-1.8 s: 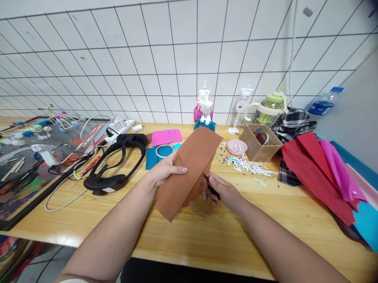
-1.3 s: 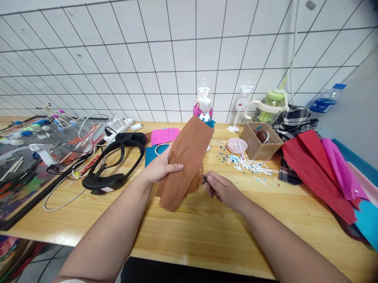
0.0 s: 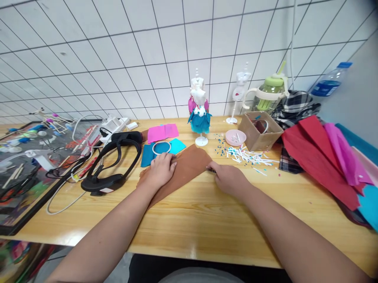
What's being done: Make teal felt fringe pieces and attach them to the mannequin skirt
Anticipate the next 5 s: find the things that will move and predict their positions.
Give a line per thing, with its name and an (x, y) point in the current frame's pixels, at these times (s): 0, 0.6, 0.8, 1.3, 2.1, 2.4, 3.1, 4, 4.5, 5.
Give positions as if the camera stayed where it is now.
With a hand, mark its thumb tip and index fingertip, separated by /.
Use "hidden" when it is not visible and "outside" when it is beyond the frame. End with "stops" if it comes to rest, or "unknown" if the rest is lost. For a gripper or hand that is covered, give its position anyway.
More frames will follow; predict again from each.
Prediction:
brown fabric sheet: (180, 171) (182, 185) (182, 185) (183, 200) (184, 171) (183, 169) (183, 173) (181, 179) (179, 181) (185, 179)
black thread snips: (211, 171) (220, 167) (225, 162) (228, 164) (212, 180) (210, 182) (210, 183) (209, 186) (208, 186) (213, 170)
left hand: (176, 163)/(176, 159) (173, 161)/(176, 150) (168, 176)/(177, 162) (179, 193)/(179, 200) (178, 176)/(185, 175) (175, 173)/(181, 169) (176, 176)/(183, 169) (172, 191)/(183, 174) (171, 190)/(183, 172) (176, 188)/(188, 175)
right hand: (220, 175)/(210, 170) (212, 173)/(215, 172) (216, 173)/(218, 163) (219, 169)/(216, 155) (208, 170)/(211, 186) (205, 173)/(210, 190) (204, 171)/(206, 188) (202, 198)/(207, 197) (200, 195)/(206, 195) (198, 175)/(210, 177)

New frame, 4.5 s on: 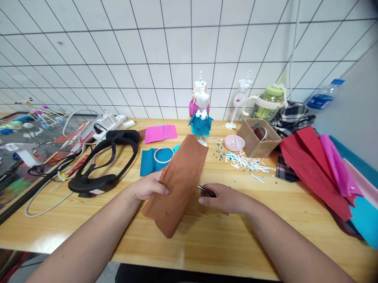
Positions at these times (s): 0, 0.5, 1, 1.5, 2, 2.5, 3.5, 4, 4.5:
brown fabric sheet: (177, 185) (183, 183) (229, 150) (182, 172) (179, 172) (175, 172) (178, 172) (179, 172) (182, 170)
black thread snips: (207, 191) (213, 175) (254, 172) (217, 173) (199, 195) (199, 196) (200, 192) (197, 183) (198, 181)
left hand: (168, 195)/(182, 176) (174, 193)/(187, 179) (222, 228)/(223, 213) (183, 173)/(182, 162) unknown
right hand: (198, 200)/(204, 201) (198, 179)/(209, 182) (231, 165)/(236, 173) (206, 170)/(208, 176) (195, 182)/(188, 188) (196, 182)/(188, 189) (196, 182)/(191, 187) (195, 180)/(195, 191) (196, 178)/(198, 189)

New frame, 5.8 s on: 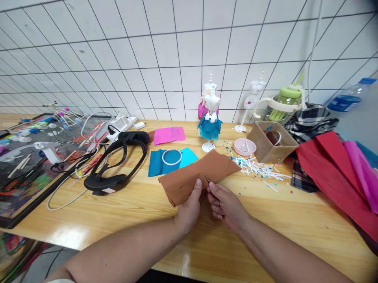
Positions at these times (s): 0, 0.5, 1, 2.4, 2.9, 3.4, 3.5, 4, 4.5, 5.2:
brown fabric sheet: (195, 175) (191, 174) (191, 171) (196, 170) (194, 172) (201, 181) (201, 179) (202, 186) stops
black thread snips: (211, 188) (208, 184) (212, 194) (212, 194) (212, 194) (220, 177) (216, 178) (212, 184) stops
left hand: (198, 183)/(202, 177) (198, 180)/(206, 180) (196, 176)/(214, 179) (198, 175)/(214, 180) (201, 180)/(216, 189) (198, 167)/(208, 172) (182, 158)/(202, 173) (204, 189)/(206, 175) (203, 185)/(205, 176) (203, 183)/(206, 177)
right hand: (208, 181)/(210, 193) (208, 181)/(210, 193) (210, 181)/(206, 195) (209, 181)/(207, 195) (209, 183)/(203, 190) (223, 178)/(220, 185) (218, 180)/(220, 188) (213, 180)/(213, 193) (210, 181)/(213, 192) (210, 182)/(215, 192)

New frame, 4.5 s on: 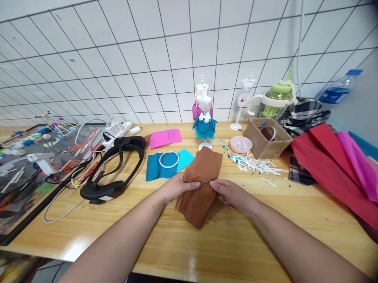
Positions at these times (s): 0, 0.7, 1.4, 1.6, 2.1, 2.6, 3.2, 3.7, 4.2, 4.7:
brown fabric sheet: (200, 186) (199, 186) (199, 188) (198, 189) (199, 190) (198, 191) (198, 189) (198, 191) (196, 193) (197, 195)
black thread snips: (207, 182) (208, 183) (208, 185) (207, 185) (207, 186) (207, 185) (208, 184) (208, 186) (212, 191) (205, 188)
left hand: (201, 186)/(203, 177) (201, 184)/(204, 177) (201, 186)/(205, 180) (201, 186)/(205, 180) (202, 188)/(205, 180) (203, 189)/(206, 175) (203, 188)/(205, 179) (203, 192)/(204, 187) (203, 190)/(204, 184) (203, 195)/(204, 193)
right hand: (208, 181)/(212, 192) (207, 183)/(214, 192) (207, 184)/(208, 196) (208, 184)/(208, 196) (207, 185)/(206, 195) (206, 184)/(211, 196) (208, 181)/(214, 195) (207, 184)/(212, 196) (208, 184)/(217, 196) (205, 187)/(210, 200)

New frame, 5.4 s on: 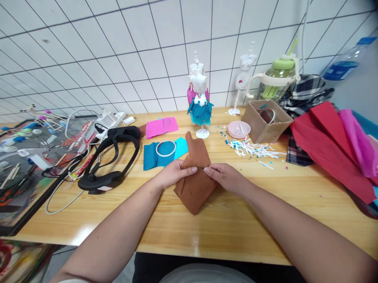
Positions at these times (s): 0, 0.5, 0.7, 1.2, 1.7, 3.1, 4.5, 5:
brown fabric sheet: (196, 177) (198, 180) (198, 180) (196, 183) (197, 186) (198, 182) (197, 190) (196, 195)
left hand: (199, 172)/(201, 171) (199, 174)/(201, 174) (198, 174)/(200, 174) (200, 176)/(201, 178) (201, 177)/(201, 178) (197, 170)/(200, 173) (201, 177)/(201, 182) (202, 180)/(201, 186)

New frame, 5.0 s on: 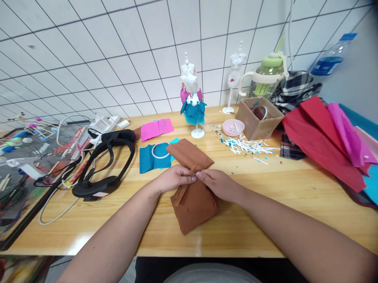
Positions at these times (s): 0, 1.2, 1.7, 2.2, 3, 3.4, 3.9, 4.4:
brown fabric sheet: (194, 195) (189, 213) (188, 209) (187, 177) (190, 160) (196, 171) (202, 172) (190, 187)
black thread snips: (196, 175) (206, 158) (322, 139) (327, 146) (231, 148) (210, 172) (230, 147) (221, 159)
brown fabric offcut: hidden (188, 155) (251, 123) (375, 103) stops
left hand: (199, 180)/(198, 186) (193, 193)/(196, 191) (194, 190)/(193, 187) (185, 156)/(187, 158) (182, 156)/(180, 150) (191, 164)/(193, 156) (187, 172)/(191, 162) (183, 173)/(193, 165)
right hand: (197, 173)/(200, 185) (204, 165)/(209, 159) (291, 137)/(299, 128) (303, 149)/(307, 146) (219, 150)/(218, 154) (203, 175)/(202, 172) (220, 149)/(221, 154) (209, 165)/(212, 156)

